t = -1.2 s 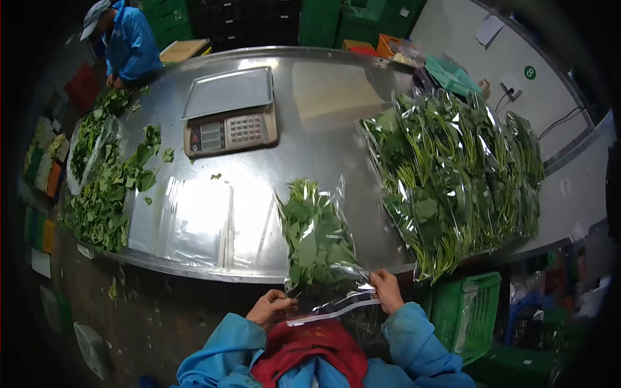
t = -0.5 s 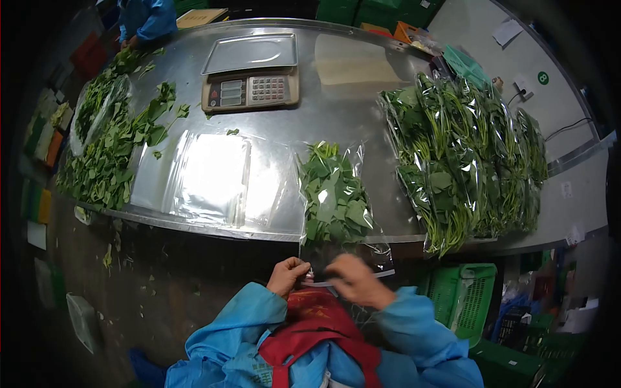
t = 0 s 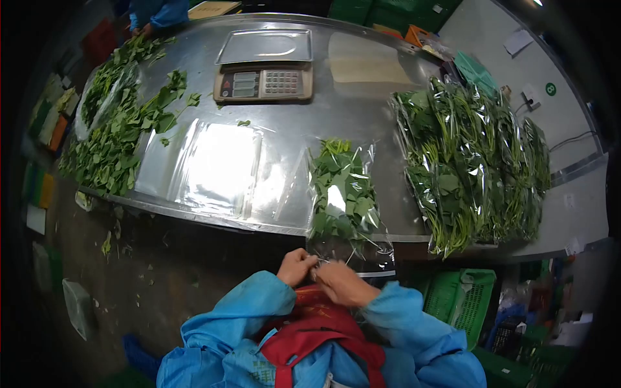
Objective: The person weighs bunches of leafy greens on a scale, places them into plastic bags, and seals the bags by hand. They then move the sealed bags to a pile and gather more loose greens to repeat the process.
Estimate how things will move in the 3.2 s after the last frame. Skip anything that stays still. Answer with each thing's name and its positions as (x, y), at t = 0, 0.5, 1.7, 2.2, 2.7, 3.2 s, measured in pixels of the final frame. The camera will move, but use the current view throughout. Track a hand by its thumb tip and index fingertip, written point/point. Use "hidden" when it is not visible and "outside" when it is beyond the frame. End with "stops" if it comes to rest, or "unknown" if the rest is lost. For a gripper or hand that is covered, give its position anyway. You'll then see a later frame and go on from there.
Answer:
clear plastic bag of leafy greens: (343, 201) (344, 201) (372, 132) (350, 215) (344, 219) (345, 218)
left hand: (314, 256)/(310, 262) (305, 250)/(305, 236) (331, 69)/(333, 74) (299, 225)/(300, 232) (301, 230)/(296, 233) (306, 241)/(320, 217)
right hand: (321, 288)/(318, 281) (389, 237)/(384, 244) (431, 144)/(425, 137) (397, 241)/(390, 246) (384, 237)/(381, 246) (373, 253)/(377, 224)

